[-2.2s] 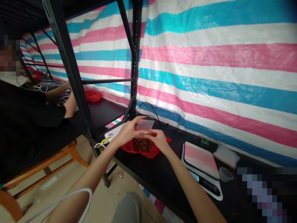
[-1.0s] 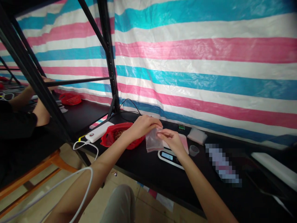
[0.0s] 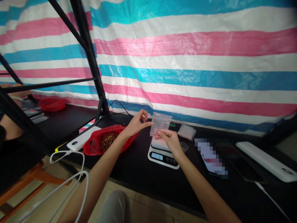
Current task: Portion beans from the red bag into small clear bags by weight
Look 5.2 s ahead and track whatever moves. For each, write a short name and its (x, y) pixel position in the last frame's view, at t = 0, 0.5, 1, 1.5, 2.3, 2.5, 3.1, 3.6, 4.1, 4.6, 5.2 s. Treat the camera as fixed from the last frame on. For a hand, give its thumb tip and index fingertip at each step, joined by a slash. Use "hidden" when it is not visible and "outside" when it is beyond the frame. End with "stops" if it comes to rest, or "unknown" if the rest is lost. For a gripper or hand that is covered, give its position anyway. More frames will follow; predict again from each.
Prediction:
left hand: (155, 126)/(153, 120) (158, 127)/(157, 128) (157, 130)/(157, 131) (156, 128)/(155, 129) (155, 127)/(156, 128) (157, 129)/(157, 131) (157, 130)/(157, 132) (158, 132)/(158, 132) (159, 132)/(159, 134) (159, 134)/(159, 134) (159, 130)/(159, 132)
right hand: (157, 132)/(155, 132) (164, 130)/(163, 131) (164, 130)/(163, 132) (166, 130)/(164, 132) (166, 130)/(165, 133) (165, 131)/(164, 133) (164, 132)/(163, 133) (163, 133)/(162, 133) (162, 134)/(161, 133) (161, 134)/(162, 134) (165, 130)/(163, 132)

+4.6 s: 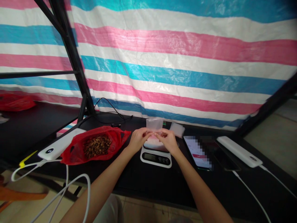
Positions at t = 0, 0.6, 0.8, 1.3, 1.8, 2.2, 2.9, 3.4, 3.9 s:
small clear zip bag: (154, 126) (154, 124) (153, 123) (176, 129) stops
left hand: (152, 133)/(152, 133) (152, 130)/(152, 131) (152, 130)/(151, 134) (142, 124)/(137, 129) (143, 124)/(140, 129) (142, 126)/(140, 128) (137, 127)/(137, 130) (135, 124)/(139, 119) (134, 124)/(138, 122)
right hand: (154, 134)/(154, 134) (158, 129)/(156, 131) (160, 128)/(156, 133) (184, 127)/(185, 127) (182, 131)/(183, 132) (186, 129)/(187, 128) (184, 132)/(184, 130) (183, 137)/(181, 130) (186, 131)/(186, 131)

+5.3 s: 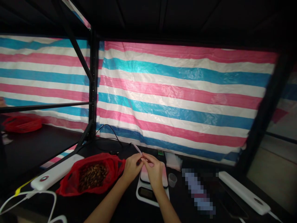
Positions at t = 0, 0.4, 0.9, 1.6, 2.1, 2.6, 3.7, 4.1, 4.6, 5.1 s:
small clear zip bag: (137, 149) (138, 148) (140, 149) (139, 152) (142, 152) (141, 154) (143, 158) (144, 158) (144, 155) (144, 155)
left hand: (143, 158)/(145, 159) (144, 159)/(145, 159) (145, 158)/(147, 162) (147, 161)/(147, 164) (147, 159)/(148, 165) (147, 160)/(148, 164) (145, 154)/(145, 157) stops

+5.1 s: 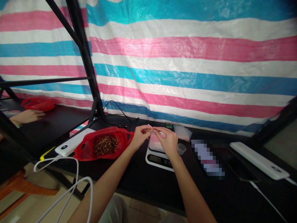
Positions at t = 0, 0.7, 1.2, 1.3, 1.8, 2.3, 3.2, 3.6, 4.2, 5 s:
small clear zip bag: (150, 129) (146, 126) (151, 126) (147, 125) (153, 133) (154, 134) (153, 133) (154, 133) (155, 134) (161, 141)
left hand: (154, 130)/(154, 131) (154, 133)/(154, 134) (152, 133)/(151, 135) (153, 132)/(151, 133) (151, 135)/(154, 130) (158, 139)/(157, 125) (158, 137)/(156, 124) (158, 137)/(156, 126) (161, 139)/(159, 127) (126, 134)/(129, 125)
right hand: (155, 130)/(153, 128) (155, 133)/(153, 131) (159, 130)/(156, 129) (156, 131)/(153, 130) (160, 130)/(157, 129) (159, 132)/(155, 130) (155, 130)/(153, 131) (157, 130)/(156, 130) (164, 126)/(163, 126) (180, 147)/(182, 137)

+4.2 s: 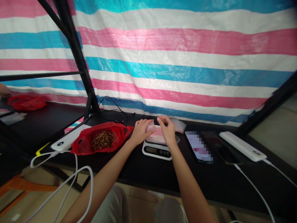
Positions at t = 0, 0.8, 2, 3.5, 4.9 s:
small clear zip bag: (151, 128) (157, 133) (157, 133) (157, 133) (161, 127)
small clear plastic cup: (177, 139) (177, 138) (105, 135) (122, 129) (168, 123)
left hand: (156, 131)/(154, 121) (122, 127)/(125, 119) (87, 143)/(93, 138) (106, 156)/(97, 143) (168, 133)/(166, 119)
right hand: (159, 119)/(158, 120) (174, 138)/(176, 129) (111, 139)/(106, 134) (123, 133)/(123, 123) (168, 128)/(168, 119)

